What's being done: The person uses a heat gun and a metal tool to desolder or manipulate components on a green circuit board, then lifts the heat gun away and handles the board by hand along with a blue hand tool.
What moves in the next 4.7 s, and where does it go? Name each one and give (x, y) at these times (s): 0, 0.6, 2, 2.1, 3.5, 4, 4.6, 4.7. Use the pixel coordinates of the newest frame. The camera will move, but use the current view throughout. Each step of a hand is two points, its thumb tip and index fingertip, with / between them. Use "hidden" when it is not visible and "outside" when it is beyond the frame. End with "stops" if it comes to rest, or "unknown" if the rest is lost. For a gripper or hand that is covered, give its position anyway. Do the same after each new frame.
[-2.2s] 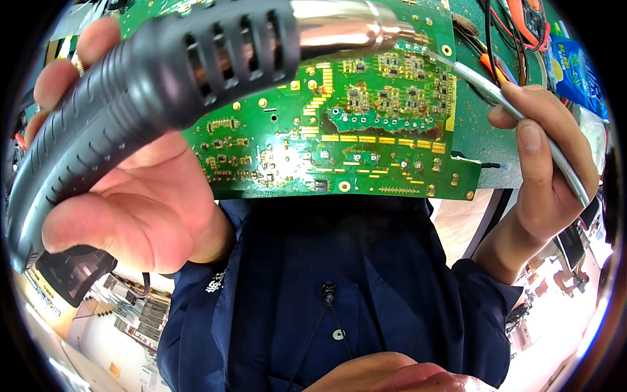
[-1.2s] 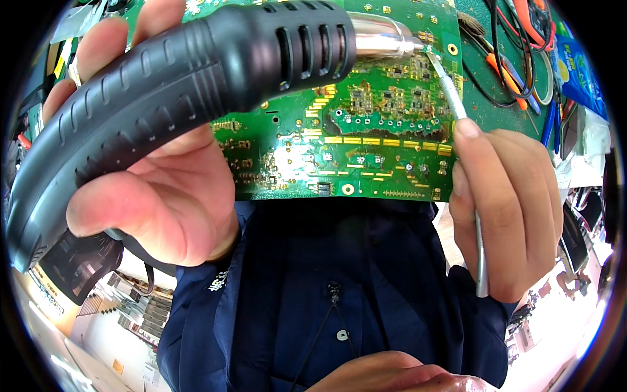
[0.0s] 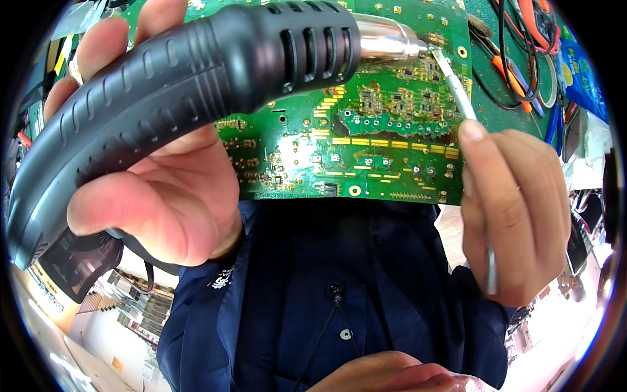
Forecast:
black heat gun: (199, 73) (176, 106) (189, 95) (190, 92) (198, 80) (204, 73) (176, 88) (177, 84)
silver metal scalpel: (473, 142) (442, 158) (468, 147) (468, 147) (528, 149) (533, 135) (512, 22) (494, 18)
left hand: (80, 246)/(60, 100) (84, 235)/(64, 131) (84, 240)/(65, 116) (83, 241)/(64, 113) (79, 230)/(67, 105) (76, 215)/(69, 91) (74, 199)/(87, 65) (76, 200)/(85, 70)
right hand: (480, 151)/(480, 119) (453, 175)/(438, 140) (471, 164)/(461, 130) (469, 167)/(461, 129) (531, 163)/(521, 119) (527, 143)/(513, 106) (526, 14)/(498, 4) (513, 2)/outside

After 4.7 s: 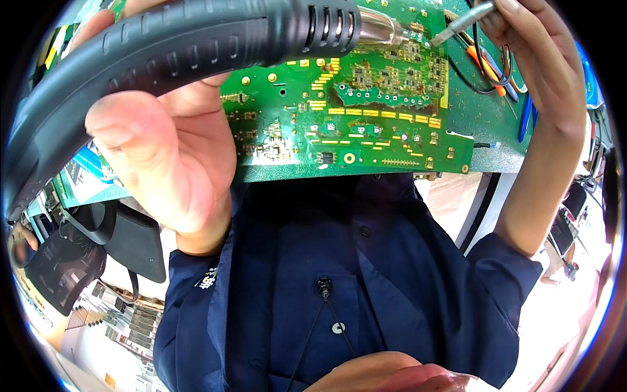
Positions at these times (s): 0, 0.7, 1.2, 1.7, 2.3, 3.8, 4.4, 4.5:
black heat gun: (199, 37) (214, 35) (224, 31) (231, 26) (223, 35) (193, 41) stops
silver metal scalpel: (485, 10) (450, 7) (452, 6) (443, 6) (441, 5) (454, 2) (472, 2) (482, 6)
left hand: (63, 151)/(98, 19) (63, 167)/(87, 29) (62, 170)/(88, 25) (68, 170)/(92, 18) (69, 163)/(97, 21) (65, 141)/(94, 26) (70, 141)/(98, 32) (86, 130)/(110, 27)
right hand: outside outside outside outside outside outside outside (467, 16)/(449, 1)

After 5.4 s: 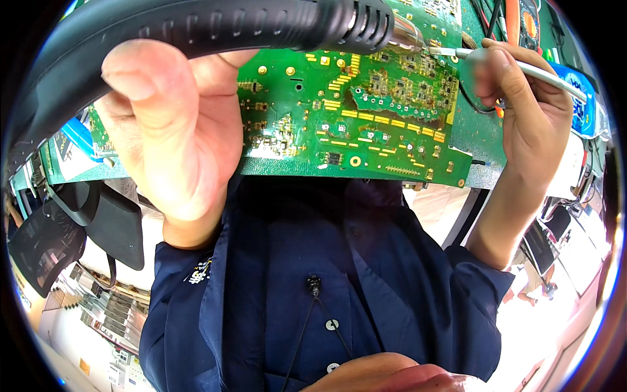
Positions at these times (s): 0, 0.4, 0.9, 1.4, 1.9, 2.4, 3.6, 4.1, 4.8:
black heat gun: (225, 20) (226, 17) (205, 12) (186, 42) stops
silver metal scalpel: (514, 65) (530, 64) (519, 46) (430, 164) (415, 155) (412, 147) (424, 146) (437, 145) (447, 145)
left hand: (138, 110)/(148, 54) (144, 91)/(155, 37) (76, 90)/outside (105, 121)/(110, 60) (120, 116)/(111, 49) (119, 114)/(121, 37) (105, 126)/(116, 40) (99, 131)/(111, 43) (94, 138)/(108, 44)
right hand: (502, 62)/(487, 42) (523, 60)/(500, 38) (506, 38)/(484, 24) (407, 115)/(405, 90) (405, 128)/(393, 90) (414, 137)/(394, 90) (418, 89)/(413, 65) (419, 112)/(408, 88) (425, 109)/(420, 86)

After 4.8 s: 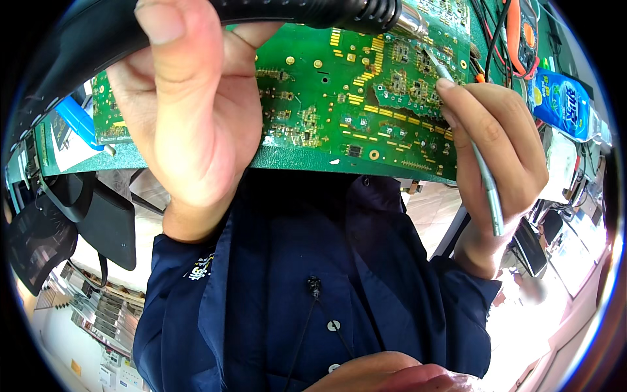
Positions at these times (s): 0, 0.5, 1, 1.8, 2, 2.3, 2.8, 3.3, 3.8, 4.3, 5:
black heat gun: (237, 9) (239, 8) (218, 6) (231, 5) (232, 6) (216, 9) (199, 26) (199, 21) (239, 24) outside hidden
silver metal scalpel: (472, 139) (476, 142) (461, 127) (440, 131) (436, 131) (430, 133) (433, 131) (460, 120) (525, 143) (479, 150) (476, 131)
left hand: (107, 97)/outside (100, 106)/(137, 1) (95, 113)/(136, 1) (84, 124)/(128, 0) (81, 125)/outside (70, 134)/(113, 5) (51, 148)/(84, 21) (55, 140)/(85, 18) unknown
right hand: (451, 105)/(452, 83) (454, 99)/(458, 77) (430, 116)/(433, 71) (426, 105)/(418, 72) (424, 101)/(416, 70) (421, 99)/(412, 69) (424, 94)/(415, 64) (443, 93)/(432, 59) (509, 133)/(524, 120) (474, 152)/(482, 135) (536, 189)/(560, 186)

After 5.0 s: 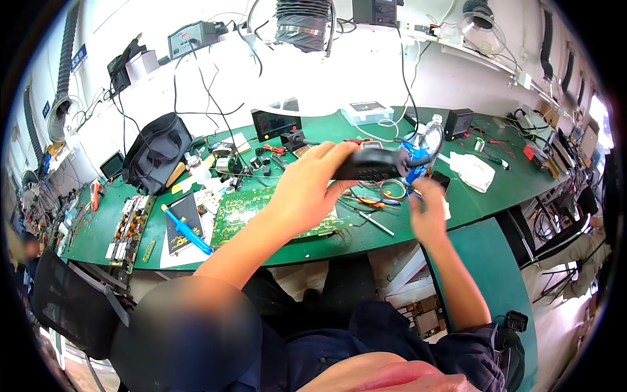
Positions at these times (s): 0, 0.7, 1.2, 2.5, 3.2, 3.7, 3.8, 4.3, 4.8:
black heat gun: (361, 165) (439, 48) outside hidden hidden hidden hidden hidden hidden
left hand: (349, 181)/(354, 150) (392, 200)/(420, 183) (241, 266)/(222, 255) (250, 254)/(229, 243) (241, 257)/(227, 240) (238, 259)/(224, 243) (239, 260)/(224, 244) (240, 262)/(223, 247) (248, 259)/(233, 243)
right hand: (409, 201)/(415, 181) (444, 76)/(448, 80) outside/(413, 0) unknown

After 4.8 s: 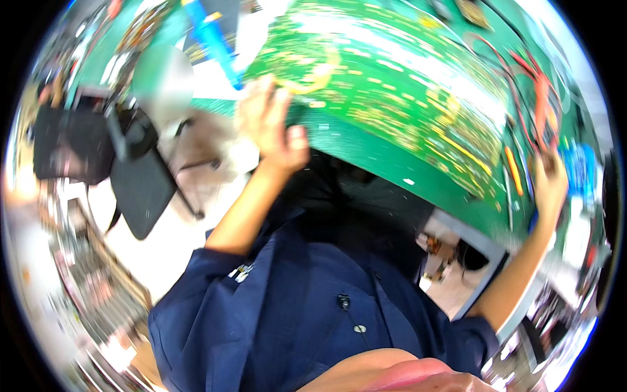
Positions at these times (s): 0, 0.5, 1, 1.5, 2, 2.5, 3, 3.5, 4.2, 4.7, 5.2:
large green circuit board: (392, 88) (392, 88) (382, 79) (390, 83) (380, 89) (399, 92) stops
blue desoldering pump: (212, 41) (212, 41) (212, 41) (212, 41) (212, 41) (212, 41) (212, 41) (212, 41) (224, 73) (196, 60) (211, 56)
black soldering iron: hidden outside outside outside outside outside hidden hidden (569, 89) (591, 110) (594, 124)
left hand: (298, 125)/(282, 86) (278, 113)/(268, 86) (293, 103)/(256, 55) (296, 106)/(262, 55) (268, 98)/(249, 55) (410, 11)/(419, 1) (435, 28)/(438, 30) outside (227, 16)/outside (192, 16)/(179, 3) (206, 6)/(194, 11)
right hand: (538, 156)/(540, 150) (544, 145)/(545, 140) (492, 161)/(496, 137) (492, 162)/(495, 133) (519, 145)/(514, 135) (517, 46)/(501, 37) (509, 5)/(501, 5) unknown

